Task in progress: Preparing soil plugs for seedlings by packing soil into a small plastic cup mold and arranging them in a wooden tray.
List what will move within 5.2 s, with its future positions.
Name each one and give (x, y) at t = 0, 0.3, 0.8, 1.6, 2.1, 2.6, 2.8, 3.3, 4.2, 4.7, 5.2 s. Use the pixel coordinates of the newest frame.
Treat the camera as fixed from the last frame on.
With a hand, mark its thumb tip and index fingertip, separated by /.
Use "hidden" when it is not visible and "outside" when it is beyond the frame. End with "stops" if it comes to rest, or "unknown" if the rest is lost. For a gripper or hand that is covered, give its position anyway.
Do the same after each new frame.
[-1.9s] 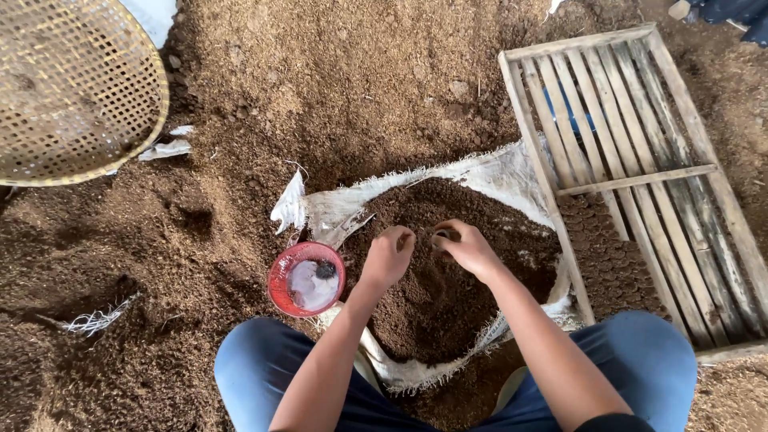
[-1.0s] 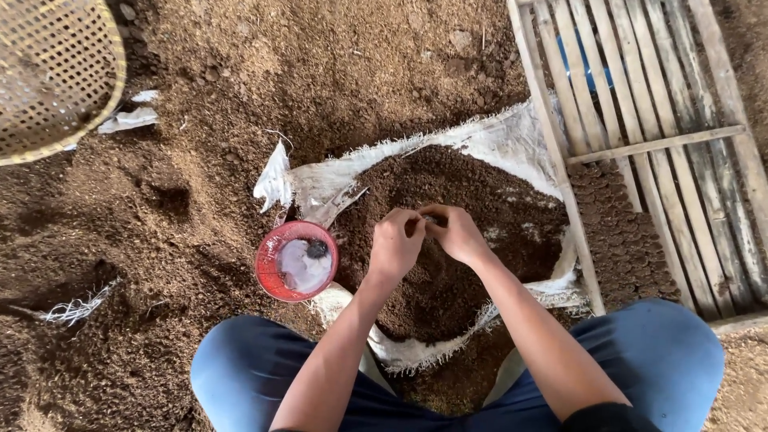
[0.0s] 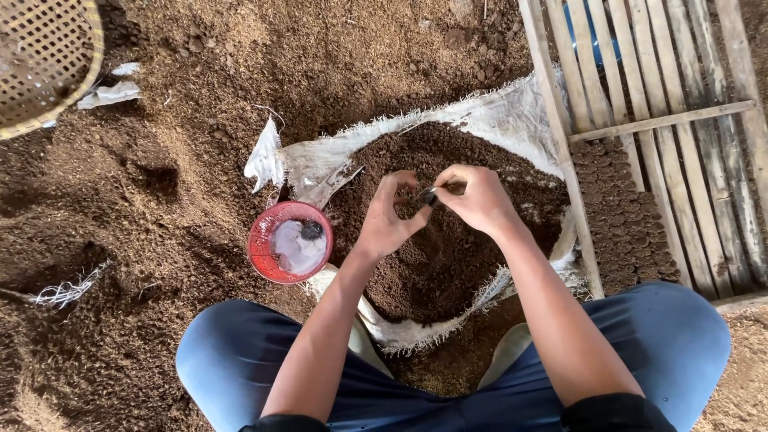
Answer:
small clear plastic cup mold: (427, 198) (429, 206) (423, 201) (418, 201) (415, 200) (414, 200) (418, 200) (419, 199) (409, 191) (405, 189) (399, 193)
left hand: (431, 206)/(416, 184) (431, 217)/(428, 186) (425, 207)/(425, 184) (425, 205)/(419, 182) (422, 205)/(415, 184) (421, 203)/(415, 185) (423, 206)/(417, 184) (421, 203)/(415, 186) (416, 200)/(410, 180) (412, 198)/(405, 176) (407, 200)/(401, 178)
right hand: (439, 189)/(439, 184) (438, 193)/(437, 190) (429, 195)/(433, 188) (418, 198)/(428, 189) (426, 188)/(430, 187) (415, 200)/(415, 196) (432, 187)/(446, 182) (438, 187)/(444, 178) (384, 295)/(383, 260) (398, 266)/(399, 231) (428, 184)/(431, 183)

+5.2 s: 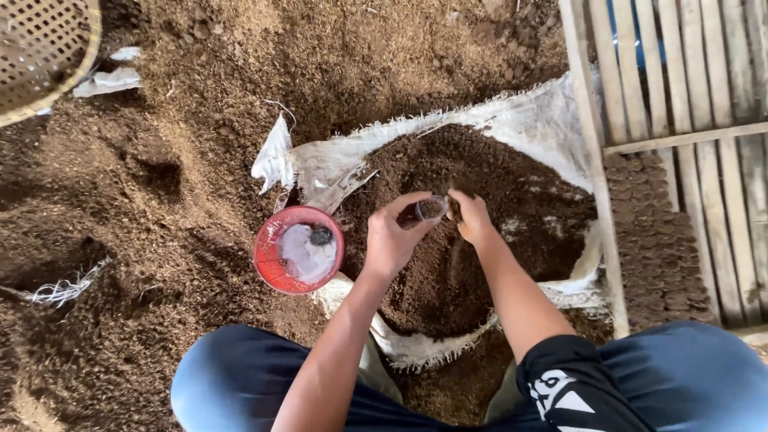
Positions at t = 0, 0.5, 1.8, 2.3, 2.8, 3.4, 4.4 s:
small clear plastic cup mold: (425, 211) (439, 221) stops
left hand: (432, 220)/(427, 195) (452, 231)/(446, 207) (449, 233)/(450, 209) stops
right hand: (447, 191)/(450, 189) (530, 121)/(524, 143) (507, 121)/(497, 157) (516, 122)/(504, 165) (515, 122)/(508, 168) (522, 121)/(506, 168) (540, 117)/(516, 173)

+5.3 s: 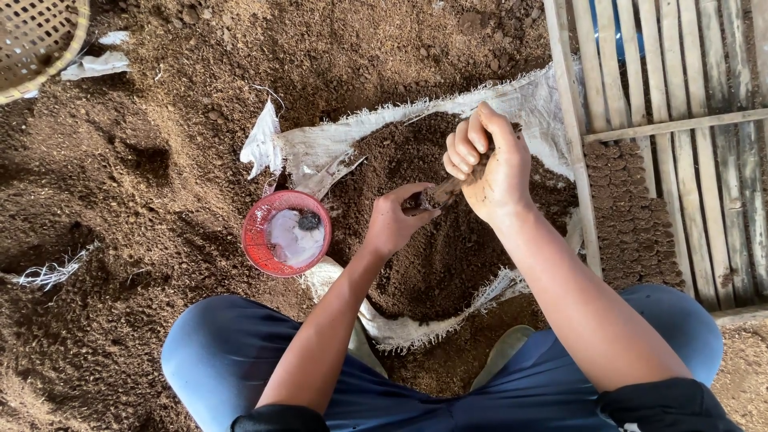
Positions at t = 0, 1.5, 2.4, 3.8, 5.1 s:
small clear plastic cup mold: (424, 200) (425, 198) (418, 195) (416, 186) (414, 185)
left hand: (437, 211)/(431, 185) (432, 210)/(427, 183) (432, 204)/(424, 176) (426, 196)/(417, 166) (425, 192)/(413, 167)
right hand: (486, 105)/(487, 151) (441, 170)/(440, 158) (423, 196)/(434, 178) (417, 188)/(426, 172) (422, 159)/(425, 168)

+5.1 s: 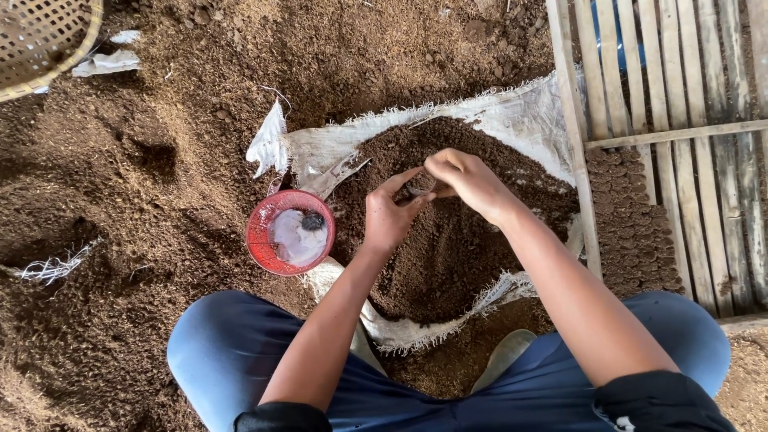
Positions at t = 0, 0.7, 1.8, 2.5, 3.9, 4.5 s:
small clear plastic cup mold: (419, 186) (414, 184) (439, 195) stops
left hand: (430, 193)/(419, 168) (429, 191)/(417, 163) (445, 205)/(441, 178) stops
right hand: (428, 160)/(430, 169) (419, 211)/(426, 202) (510, 87)/(497, 124) (505, 86)/(502, 137) (521, 81)/(507, 138) (526, 83)/(518, 129)

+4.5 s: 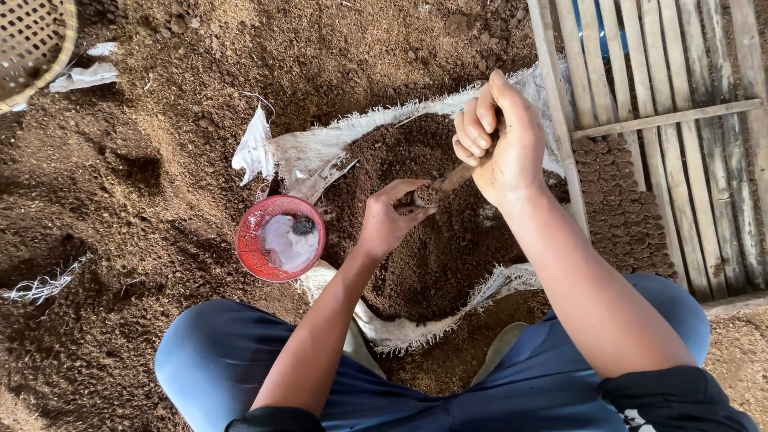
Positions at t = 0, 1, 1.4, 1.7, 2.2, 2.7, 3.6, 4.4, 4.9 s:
small clear plastic cup mold: (424, 197) (420, 193) (423, 193) (421, 191) (421, 188) (417, 186) (418, 182) (417, 179) (484, 158)
left hand: (431, 210)/(427, 183) (428, 208)/(417, 177) (429, 207)/(423, 178) (429, 206)/(422, 179) (426, 201)/(418, 174) (425, 195)/(413, 168) (422, 192)/(411, 171) (419, 189)/(407, 167) (442, 195)/(430, 167)
right hand: (499, 82)/(494, 128) (429, 169)/(435, 143) (414, 173)/(419, 161) (410, 192)/(417, 168) (410, 193)/(417, 164) (413, 174)/(415, 165) (409, 184)/(412, 168) (423, 200)/(411, 163) (476, 175)/(476, 141)

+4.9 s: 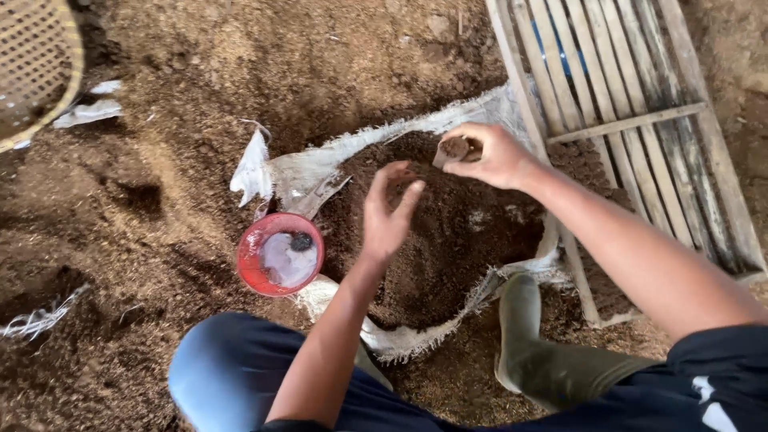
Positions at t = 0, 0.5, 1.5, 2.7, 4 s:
small clear plastic cup mold: (451, 151) (609, 155) (591, 176) (593, 185) (589, 186)
left hand: (421, 184)/(407, 164) (391, 216)/(389, 196) (385, 235)/(387, 224) (390, 238)/(392, 229) (390, 237)/(392, 228)
right hand: (447, 166)/(443, 139) (607, 169)/(602, 150) (595, 188)/(586, 172) (591, 176)/(585, 182) (598, 174)/(581, 181)

